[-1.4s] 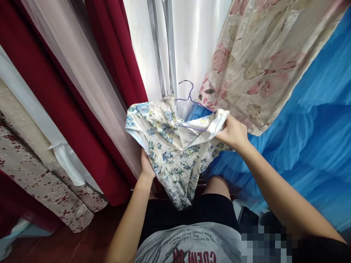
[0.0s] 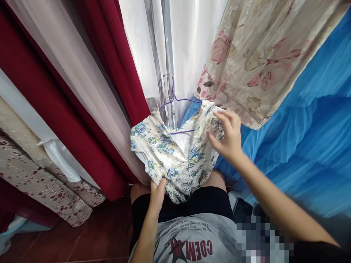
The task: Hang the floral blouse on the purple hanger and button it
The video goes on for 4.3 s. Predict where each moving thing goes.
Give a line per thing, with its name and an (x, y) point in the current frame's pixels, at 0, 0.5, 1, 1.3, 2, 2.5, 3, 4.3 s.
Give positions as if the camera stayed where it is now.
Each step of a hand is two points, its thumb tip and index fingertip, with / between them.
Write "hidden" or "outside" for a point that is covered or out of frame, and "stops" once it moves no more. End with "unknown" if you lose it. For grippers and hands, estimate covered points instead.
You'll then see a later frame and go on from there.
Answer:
white blouse with blue floral print: (175, 155) (171, 153) (173, 153) (181, 150) (177, 144) (178, 154) (178, 148) (203, 182)
left hand: (165, 177)/(163, 170) (163, 181)/(160, 170) (159, 181)/(145, 173) (181, 176)/(180, 176) (196, 176)/(198, 175) (176, 114)/(177, 117) (137, 137)/(137, 141) (188, 181)/(185, 191)
right hand: (208, 133)/(212, 117) (181, 161)/(183, 166) (181, 165)/(186, 170) (175, 176)/(179, 180) (182, 112)/(184, 118) (178, 123)/(182, 127) (178, 149)/(181, 154) (214, 178)/(201, 165)

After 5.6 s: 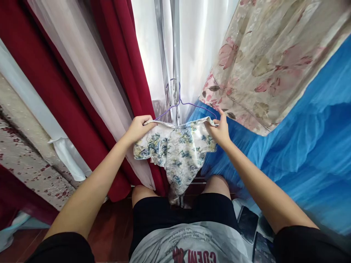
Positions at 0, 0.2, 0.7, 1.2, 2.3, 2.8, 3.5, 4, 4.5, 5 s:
white blouse with blue floral print: (178, 153) (183, 151) (186, 152) (185, 155) hidden hidden (168, 152) (171, 156) (174, 151) (174, 150)
purple wire hanger: (181, 113) (181, 113) (181, 113) (181, 112) hidden hidden (171, 117) stops
left hand: (158, 124)/(149, 128) (159, 123)/(150, 128) (152, 117)/(154, 118) (143, 125)/(143, 127) unknown
right hand: (204, 122)/(213, 110) (204, 117)/(207, 115) (215, 115)/(210, 122) (229, 113)/(215, 121) (286, 209)/(238, 185) (227, 203)/(210, 197) (178, 162)/(181, 166) (178, 163)/(184, 170) (176, 155)/(178, 162) (172, 116)/(174, 121)

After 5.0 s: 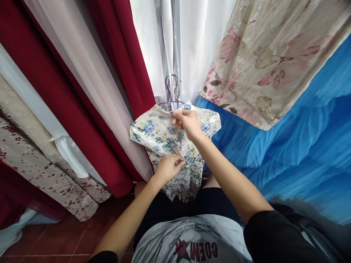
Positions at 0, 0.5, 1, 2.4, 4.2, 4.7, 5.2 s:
white blouse with blue floral print: (175, 146) (176, 151) (176, 146) (198, 148) (161, 176) (132, 202) (175, 143)
purple wire hanger: (171, 104) (171, 104) (171, 104) (171, 104) (99, 127) (145, 155) (189, 99)
left hand: (183, 161)/(183, 161) (166, 104)/(167, 110) (135, 131)/(135, 134) (188, 154)/(182, 156) (114, 115)/(123, 135) (186, 116)/(189, 123) (143, 136)/(162, 133)
right hand: (174, 112)/(175, 117) (173, 119)/(177, 123) (177, 137)/(180, 139) (203, 103)/(202, 103) (210, 172)/(184, 170) (185, 159)/(180, 132) (214, 118)/(217, 102)

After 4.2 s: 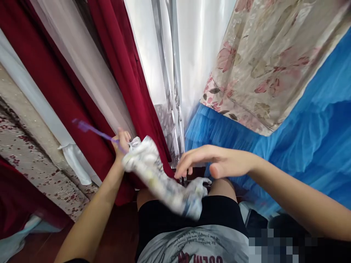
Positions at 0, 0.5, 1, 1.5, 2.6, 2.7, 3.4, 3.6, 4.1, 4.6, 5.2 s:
white blouse with blue floral print: (162, 183) (133, 208) (176, 149) (186, 158) (187, 149) (186, 149) (186, 157) (186, 155) (184, 156) (178, 151) (201, 163)
purple wire hanger: (104, 136) (145, 162) (187, 108) (182, 119) stops
left hand: (118, 124)/(126, 142) (185, 124)/(188, 130) (145, 143)/(163, 139) (175, 174)/(173, 169) (191, 174)/(191, 176) (192, 174)/(193, 179) (182, 128)/(185, 118) (183, 120)/(185, 110) (186, 119)/(186, 121) (132, 136)/(135, 144) (192, 154)/(193, 156)
right hand: (204, 178)/(182, 176) (185, 165)/(179, 139) (213, 125)/(214, 109) (217, 135)/(215, 113) (189, 172)/(192, 177) (189, 158)/(193, 166) (188, 122)/(188, 128) (191, 123)/(192, 128) (185, 117)/(186, 123) (186, 151)/(185, 155) (209, 168)/(211, 166)

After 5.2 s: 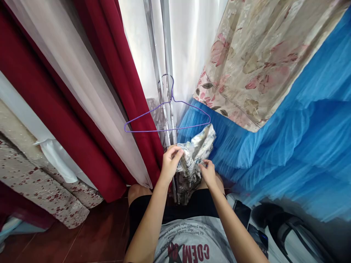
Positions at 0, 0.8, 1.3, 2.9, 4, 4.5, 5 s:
white blouse with blue floral print: (192, 159) (184, 170) (165, 154) (176, 152) hidden hidden hidden
purple wire hanger: (170, 117) (170, 117) (170, 117) (171, 110) hidden hidden (156, 116)
left hand: (183, 150)/(184, 152) (164, 180)/(158, 186) (135, 136)/(134, 133) (134, 124)/(132, 121) unknown
right hand: (200, 164)/(201, 162) (194, 145)/(197, 148) (183, 129)/(182, 127) (212, 116)/(199, 120) (197, 230)/(188, 203) (194, 212)/(184, 203) (181, 174)/(179, 175)

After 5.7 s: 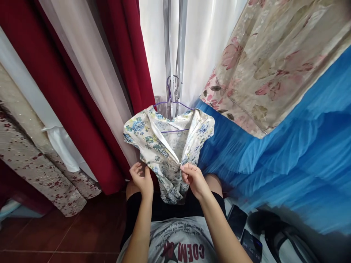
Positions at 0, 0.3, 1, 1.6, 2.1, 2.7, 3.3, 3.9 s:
white blouse with blue floral print: (171, 153) (173, 151) (171, 145) (171, 153) (166, 143) (181, 180) (205, 164) (168, 159)
left hand: (150, 165)/(144, 163) (177, 170)/(175, 168) (182, 174)/(182, 178) (173, 118)/(174, 119) (114, 119)/(115, 121) (184, 153)/(186, 153) (183, 183)/(181, 184) (141, 146)/(138, 151)
right hand: (181, 166)/(186, 173) (177, 166)/(182, 173) (175, 112)/(179, 113) (175, 121)/(178, 127) (176, 147)/(179, 152) (180, 181)/(179, 170) (225, 125)/(229, 129) (183, 110)/(188, 111)

